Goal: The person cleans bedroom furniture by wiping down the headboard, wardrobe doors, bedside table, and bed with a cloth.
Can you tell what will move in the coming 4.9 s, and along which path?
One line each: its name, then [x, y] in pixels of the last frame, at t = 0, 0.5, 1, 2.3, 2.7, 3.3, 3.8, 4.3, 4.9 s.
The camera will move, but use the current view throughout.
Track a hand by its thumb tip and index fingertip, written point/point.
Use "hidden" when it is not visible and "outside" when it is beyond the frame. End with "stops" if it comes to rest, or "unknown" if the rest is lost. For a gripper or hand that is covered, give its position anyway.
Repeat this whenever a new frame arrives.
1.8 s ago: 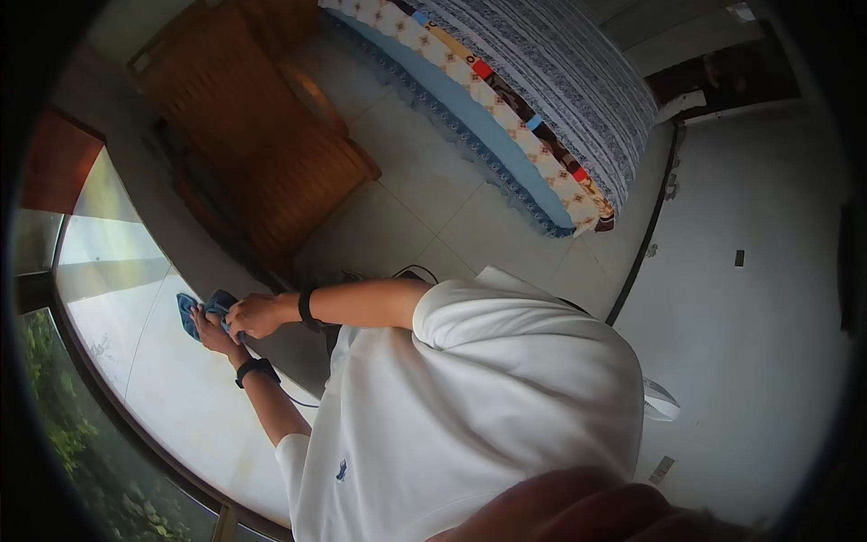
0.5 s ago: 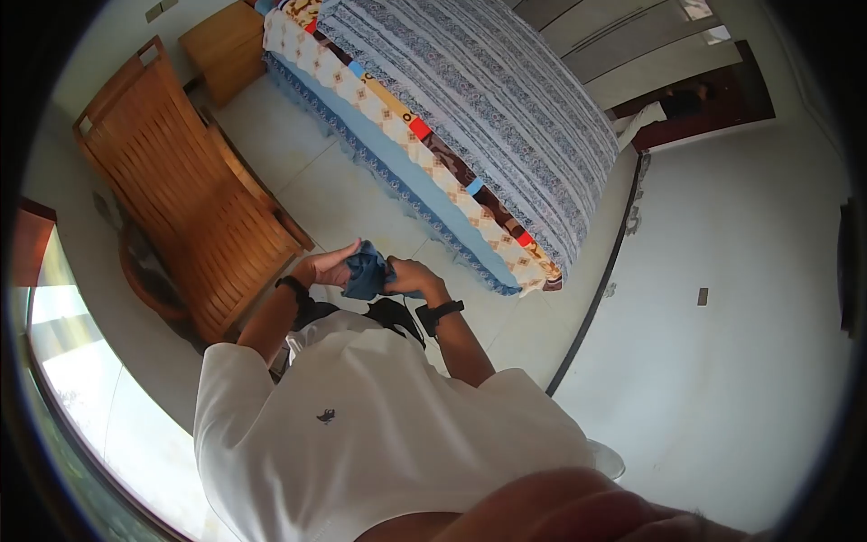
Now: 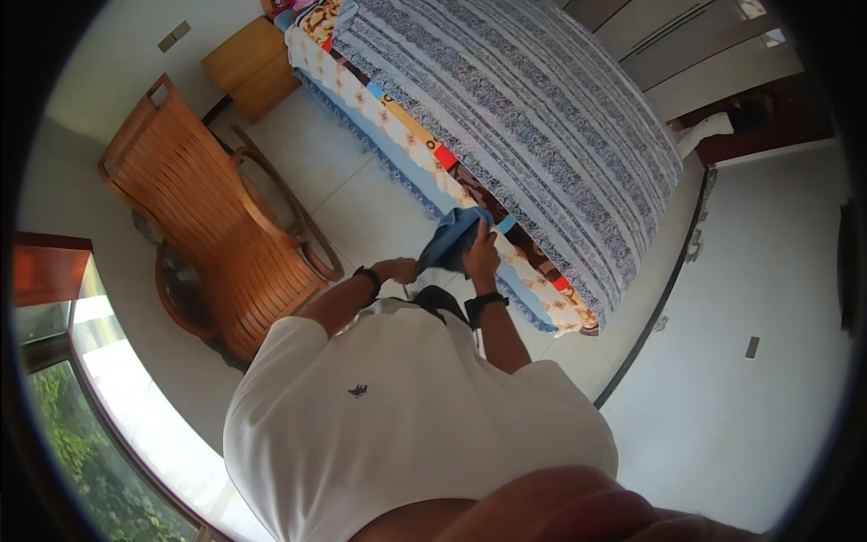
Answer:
blue cleaning cloth: [452, 237] [506, 221] [483, 152] [464, 122] [396, 62] [391, 30] [398, 38] [392, 41] outside
striped floral bedsheet: [528, 122] [528, 122] [528, 122] [528, 122] [465, 66] [450, 71] [449, 62] [442, 36] [497, 78]
left hand: [410, 269]/[409, 265] [492, 236]/[487, 234] [458, 158]/[460, 152] [390, 57]/[387, 57] [345, 2]/outside [317, 15]/[318, 14] [317, 13]/[326, 9] [293, 16]/[306, 12] [306, 5]/[307, 8]
right hand: [467, 242]/[483, 213] [520, 215]/[540, 217] [481, 134]/[512, 131] [467, 109]/[479, 124] [394, 54]/[397, 65] [399, 26]/[401, 38] [387, 44]/[400, 46] [396, 42]/[405, 50] outside/[329, 2]

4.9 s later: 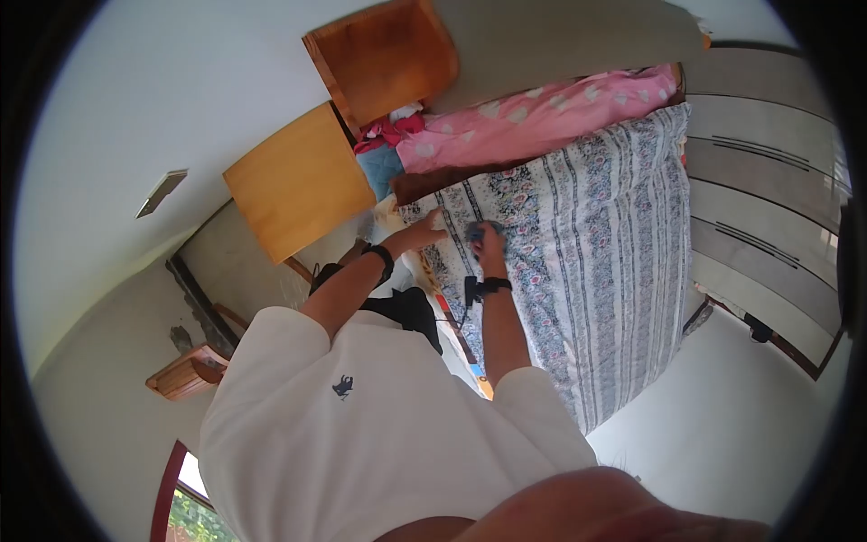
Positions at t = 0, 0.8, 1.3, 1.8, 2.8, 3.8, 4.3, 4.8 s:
blue cleaning cloth: [478, 236] [554, 15] [580, 14] [645, 25] [670, 11] [478, 58] [340, 140] [354, 113]
left hand: [445, 232]/[440, 206] [529, 26]/[537, 2] [568, 34]/[575, 1] [624, 41]/[635, 29] [665, 36]/[665, 27] [472, 116]/[473, 97] [362, 149]/[357, 109] [351, 130]/[334, 86]
right hand: [483, 220]/[482, 224] [532, 38]/[557, 21] [564, 36]/[587, 23] [640, 33]/[650, 41] [679, 21]/[679, 20] [481, 74]/[500, 56] [346, 146]/[356, 108] [351, 130]/[361, 113]

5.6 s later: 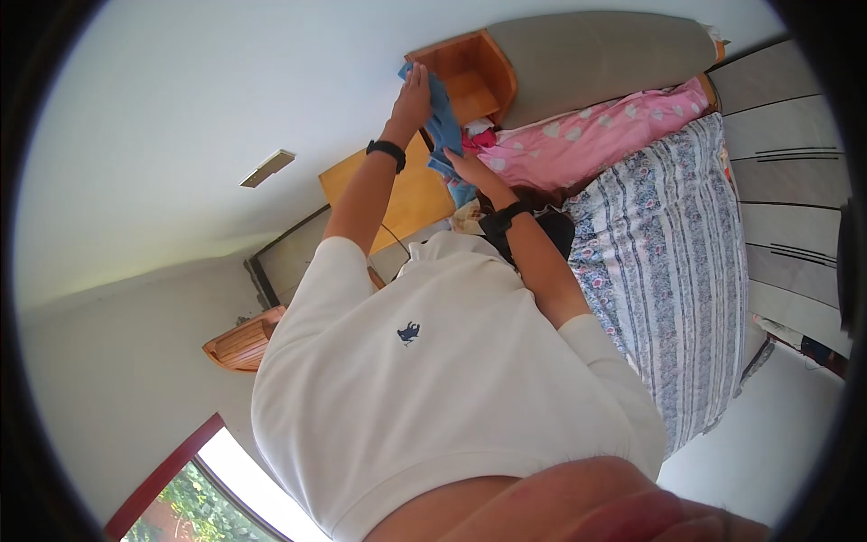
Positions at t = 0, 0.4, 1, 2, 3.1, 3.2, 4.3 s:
blue cleaning cloth: [439, 118] [452, 90] [455, 94] [526, 63] [636, 46] [642, 48] [514, 161]
left hand: [422, 90]/[421, 60] [440, 90]/[424, 62] [438, 117]/[436, 101] [524, 80]/[521, 46] [638, 52]/[649, 41] [647, 54]/[656, 41] [499, 159]/[498, 140]
right hand: [442, 146]/[447, 163] [453, 94]/[454, 101] [436, 103]/[443, 94] [537, 91]/[543, 83] [636, 52]/[646, 49] [642, 52]/[652, 50] [536, 163]/[541, 152]

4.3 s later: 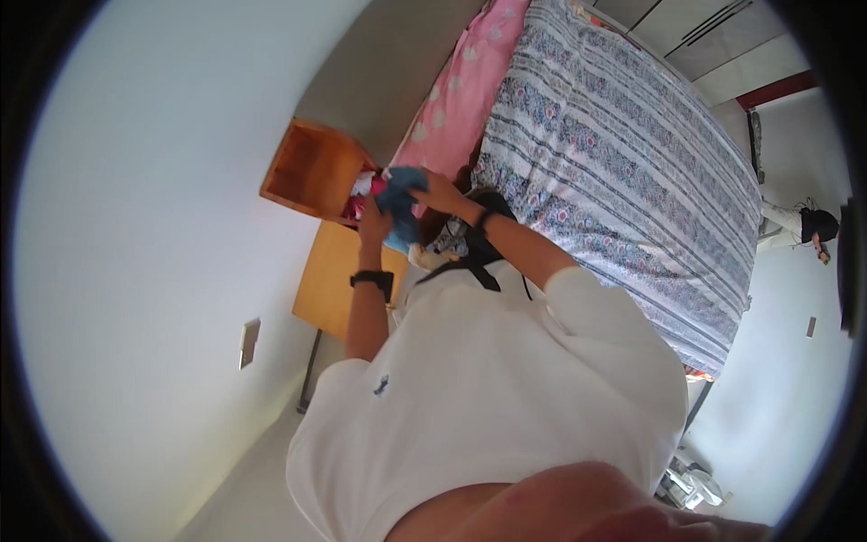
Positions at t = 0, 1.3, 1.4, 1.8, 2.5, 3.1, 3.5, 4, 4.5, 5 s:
blue cleaning cloth: [400, 198] [473, 252] [484, 259] [544, 313] [564, 340] [586, 341] [617, 353] [641, 348] [646, 358] [674, 356]
left hand: [389, 205]/[377, 191] [444, 247]/[440, 233] [445, 240]/[439, 227] [464, 251]/[441, 229] [455, 248]/[446, 239] [563, 302]/[561, 277] [577, 318]/[563, 323] [596, 317]/[595, 324] [577, 324]/[573, 318] [658, 331]/[648, 339]
right hand: [413, 187]/[410, 174] [477, 249]/[491, 239] [490, 256]/[503, 245] [560, 294]/[555, 295] [579, 330]/[578, 329] [605, 329]/[605, 331] [632, 340]/[630, 344] [650, 345]/[647, 344] [656, 358]/[652, 356] [687, 355]/[682, 354]

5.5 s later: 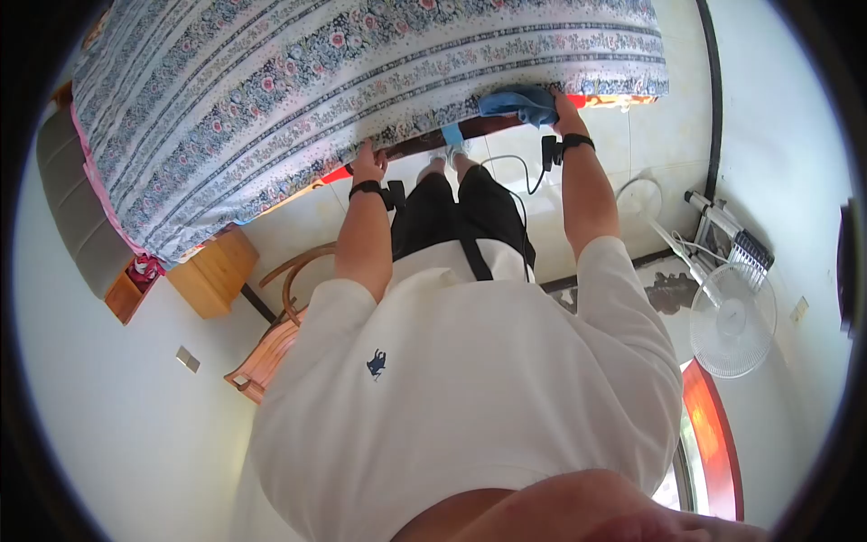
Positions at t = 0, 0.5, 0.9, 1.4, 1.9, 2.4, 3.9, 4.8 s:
blue cleaning cloth: [520, 104] [591, 152] [623, 117] [658, 106] [696, 69] [727, 36] hidden hidden
striped floral bedsheet: [325, 75] [325, 75] [325, 75] outside outside outside outside outside
left hand: [364, 135]/[372, 143] [371, 157]/[362, 158] [496, 74]/[493, 60] [612, 93]/[607, 75] [632, 71]/[624, 66] [630, 44]/[625, 47] unknown
right hand: [552, 83]/[543, 87] [611, 139]/[604, 143] [653, 105]/[666, 99] [665, 93]/[663, 88] [707, 88]/[703, 85] [721, 25]/[713, 13] unknown

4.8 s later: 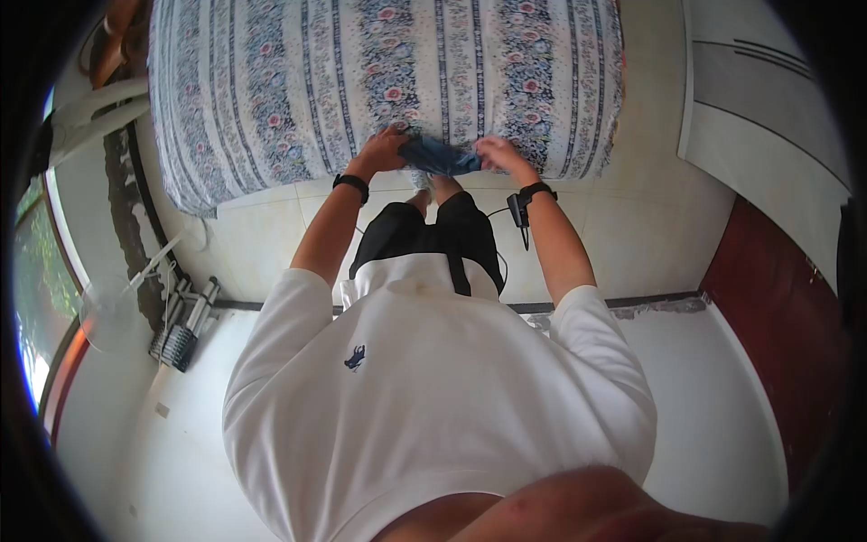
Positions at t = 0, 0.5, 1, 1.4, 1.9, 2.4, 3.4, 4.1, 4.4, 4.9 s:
blue cleaning cloth: [438, 154] [439, 162] [501, 157] [523, 150] [570, 160] [734, 218] hidden hidden [822, 197] hidden
striped floral bedsheet: [379, 75] [379, 75] [379, 75] [427, 68] outside hidden hidden hidden hidden hidden
left hand: [409, 156]/[409, 141] [420, 138]/[432, 142] [501, 141]/[489, 132] [524, 134]/[511, 113] [593, 139]/[591, 137] [758, 233]/[759, 227] unknown
right hand: [480, 141]/[479, 142] [496, 162]/[499, 164] [565, 110]/[559, 114] [611, 148]/[620, 141] [625, 168]/[624, 156] [720, 209]/[727, 198] unknown

